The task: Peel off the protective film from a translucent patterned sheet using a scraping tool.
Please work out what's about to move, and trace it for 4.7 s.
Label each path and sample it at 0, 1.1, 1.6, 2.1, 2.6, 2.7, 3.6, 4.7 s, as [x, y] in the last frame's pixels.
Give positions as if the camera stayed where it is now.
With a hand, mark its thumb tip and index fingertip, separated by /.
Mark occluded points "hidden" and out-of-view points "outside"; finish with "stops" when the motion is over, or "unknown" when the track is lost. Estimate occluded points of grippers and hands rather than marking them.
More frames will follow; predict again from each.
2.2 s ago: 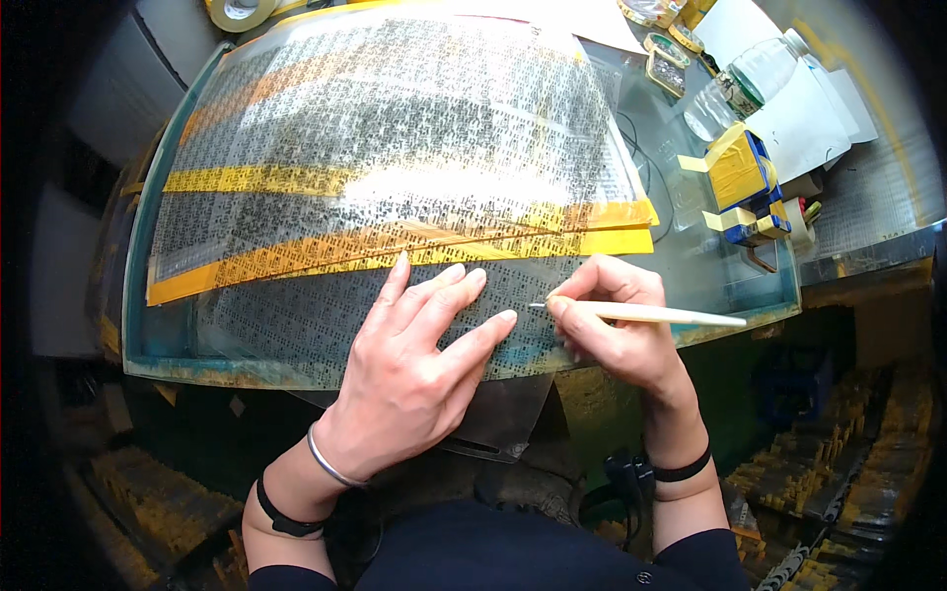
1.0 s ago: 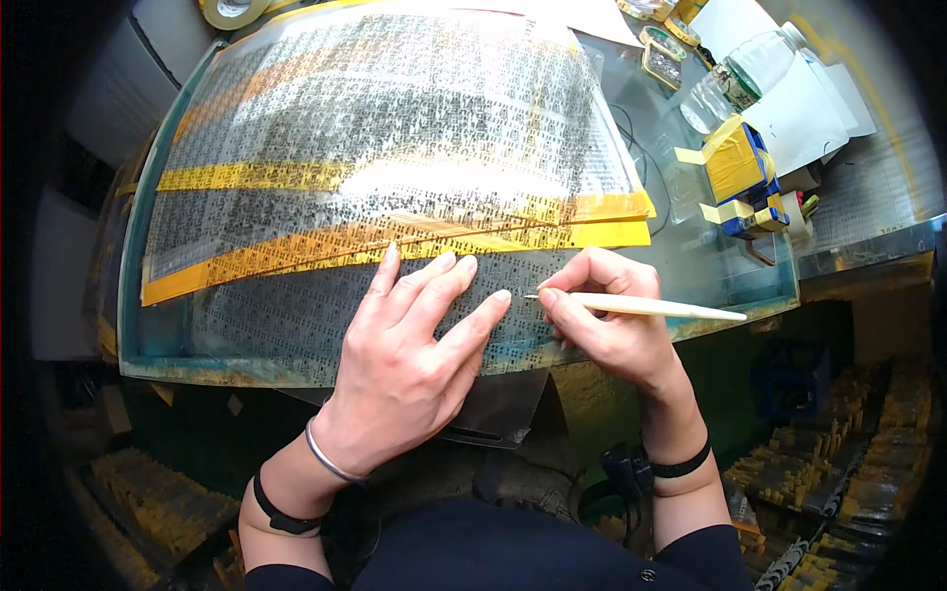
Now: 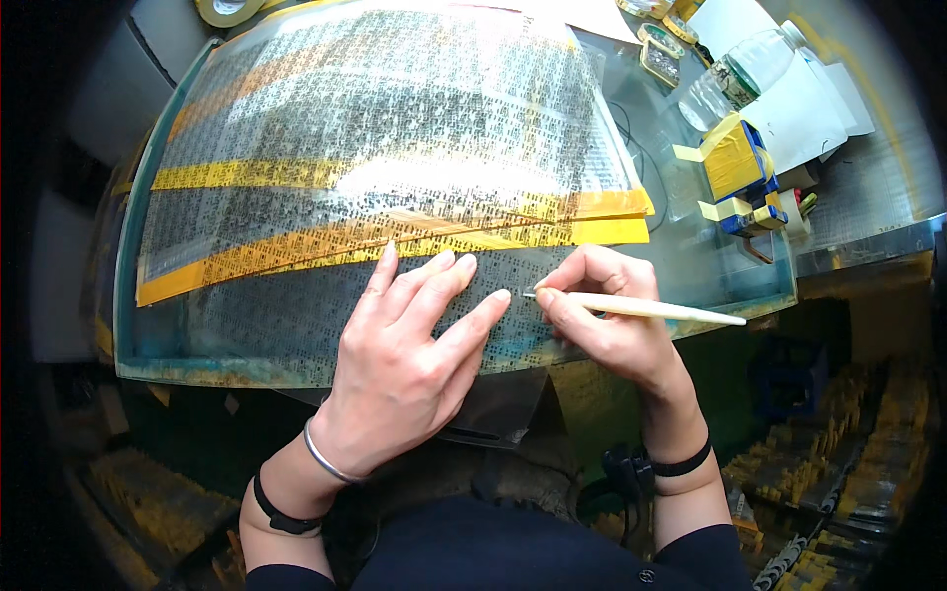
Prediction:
cream pen-shaped scraping tool: [635, 306] [636, 305] [638, 310] [637, 305] [639, 309] [637, 307] [638, 310] [644, 287]
right hand: [543, 295]/[549, 297] [544, 298]/[551, 299] [545, 298]/[551, 300] [545, 299]/[553, 301] [546, 298]/[553, 302] [547, 297]/[554, 302] [548, 298]/[553, 303] [601, 217]/[559, 192]

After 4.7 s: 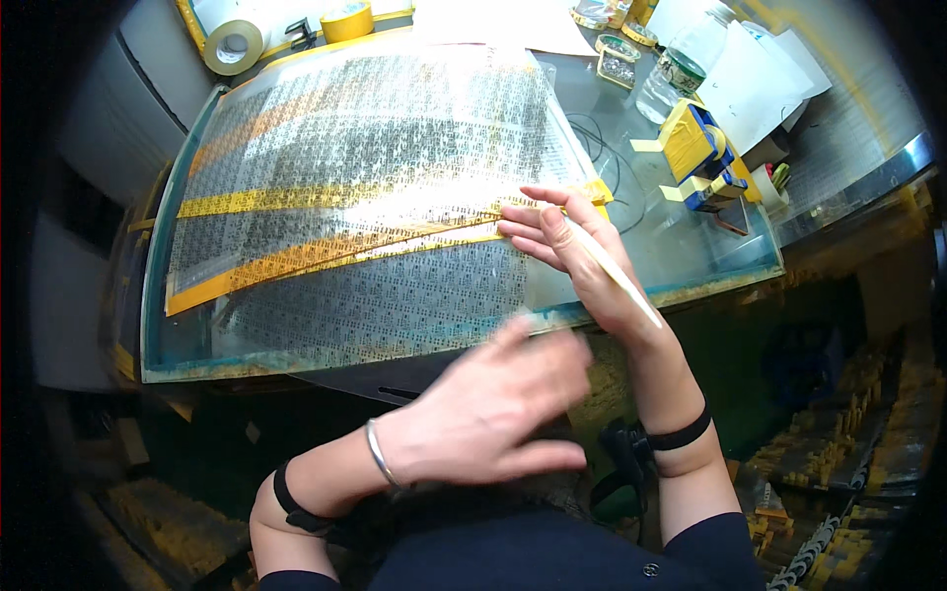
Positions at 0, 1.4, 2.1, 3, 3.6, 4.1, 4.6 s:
cream pen-shaped scraping tool: [604, 262] [549, 449] [632, 253] [578, 313] [561, 312] stops
left hand: [567, 436]/[571, 351] [437, 447]/[430, 430] [237, 442]/[222, 416] [409, 348]/[402, 288] [397, 326]/[403, 289] stops
right hand: [550, 204]/[521, 193] [455, 456]/[466, 441] [581, 214]/[566, 225] [499, 309]/[499, 302] [482, 318]/[485, 311] stops

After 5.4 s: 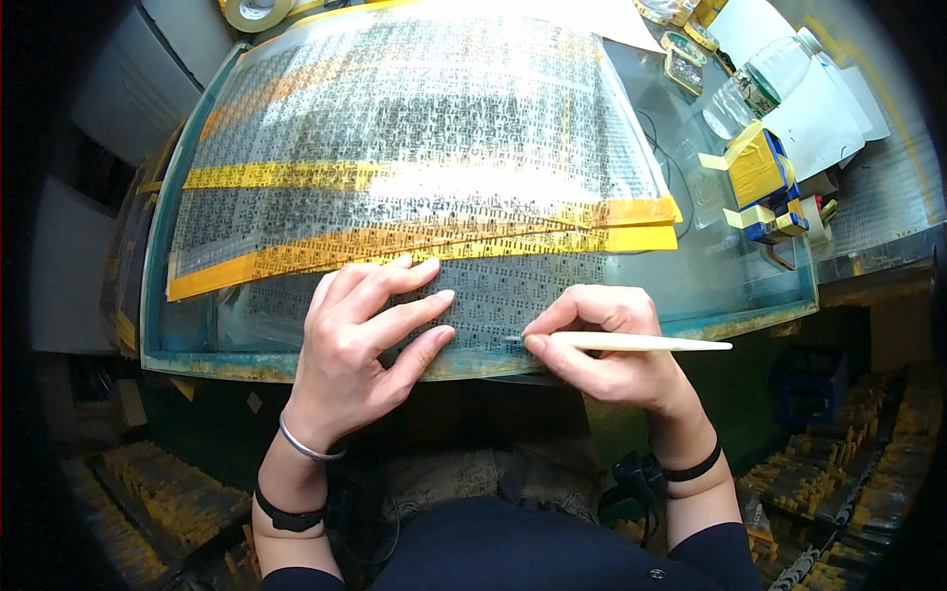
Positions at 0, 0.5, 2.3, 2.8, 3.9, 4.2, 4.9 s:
cream pen-shaped scraping tool: [620, 341] [671, 341] [712, 293] [709, 291] [707, 292] [705, 293] [700, 295]
translucent black-patterned sheet: [436, 188] [433, 178] [429, 220] [423, 214] [410, 198] [413, 196] [432, 241]
right hand: [536, 341]/[536, 333] [625, 276]/[586, 251] [666, 232]/[657, 218] [661, 237]/[659, 220] [654, 241]/[656, 223] unknown

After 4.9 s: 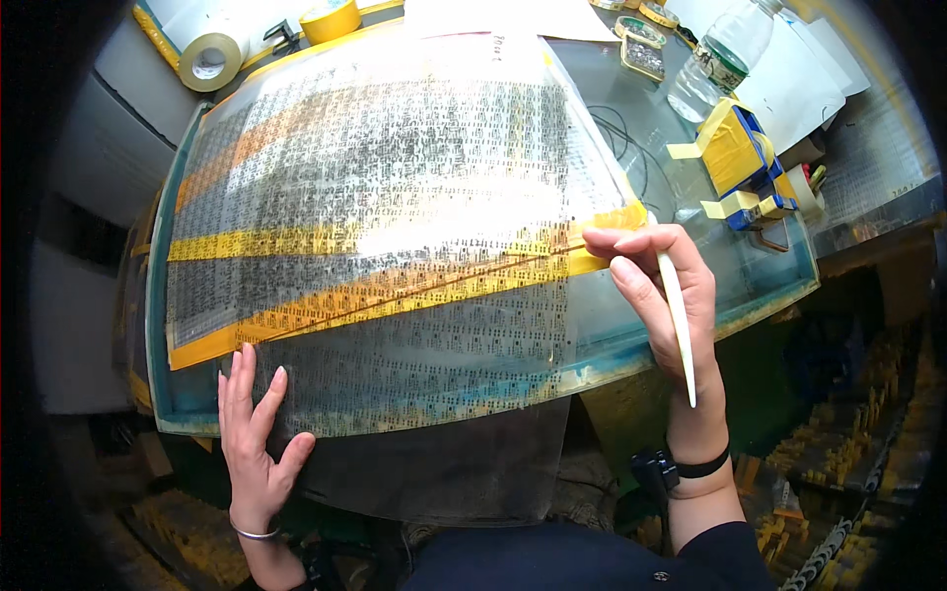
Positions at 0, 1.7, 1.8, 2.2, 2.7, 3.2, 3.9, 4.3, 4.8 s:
cream pen-shaped scraping tool: [676, 307] [630, 352] [630, 353] [596, 362] [580, 385] [536, 366] stops
translucent black-patterned sheet: [402, 284] [397, 271] [398, 272] [386, 275] [371, 271] [351, 262] stops
left hand: [314, 433]/[281, 370] [435, 456]/[435, 400] [431, 456]/[434, 402] [358, 433]/[361, 386] [358, 437]/[374, 406] [398, 420]/[378, 398] [403, 421]/[400, 385] stops
right hand: [615, 266]/[618, 244] [542, 360]/[542, 352] [542, 361]/[543, 353] [503, 345]/[477, 303] [482, 370]/[457, 341] [451, 374]/[446, 365] stops

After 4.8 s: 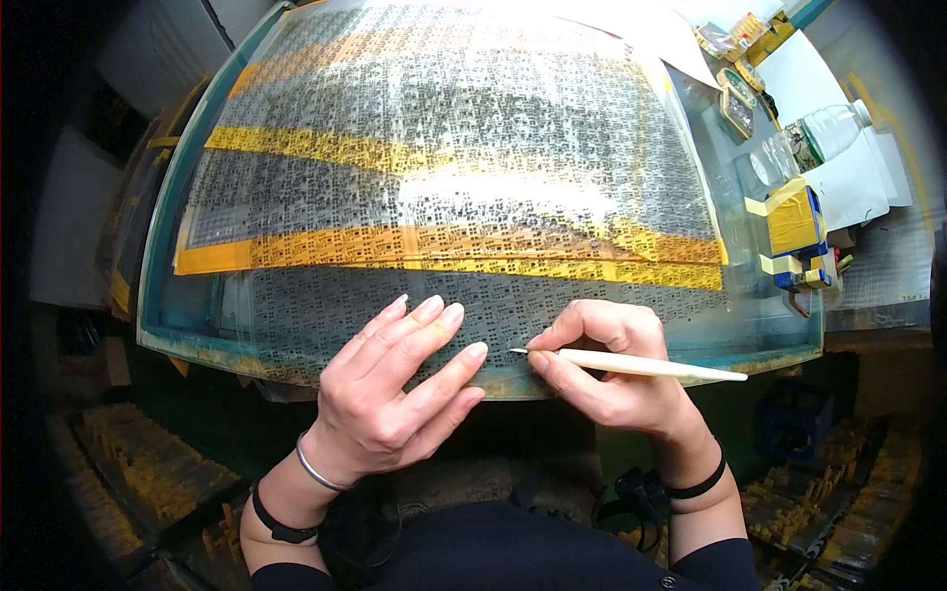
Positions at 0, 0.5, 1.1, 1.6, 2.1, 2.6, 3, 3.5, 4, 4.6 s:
cream pen-shaped scraping tool: [630, 363] [698, 355] [794, 363] [755, 353] [715, 340] [703, 344] [713, 344] [723, 341] [707, 340] [700, 342]
translucent black-patterned sheet: [462, 201] [473, 191] [534, 190] [554, 195] [530, 175] [557, 176] [549, 168] [479, 177] [539, 165] [558, 177]
left hand: [469, 391]/[479, 349] [438, 375]/[447, 349] [405, 352]/[418, 315] [380, 321]/[393, 287] [591, 355]/[619, 345] [639, 338]/[655, 337] [644, 333]/[662, 337] [643, 337]/[675, 330] [643, 328]/[653, 331] [628, 330]/[650, 333]
right hand: [540, 355]/[542, 346] [652, 296]/[651, 275] [804, 294]/[789, 271] [742, 285]/[752, 270] [688, 297]/[715, 262] [686, 301]/[706, 272] [691, 303]/[709, 274] [693, 302]/[709, 275] [682, 302]/[701, 275] [682, 305]/[701, 278]

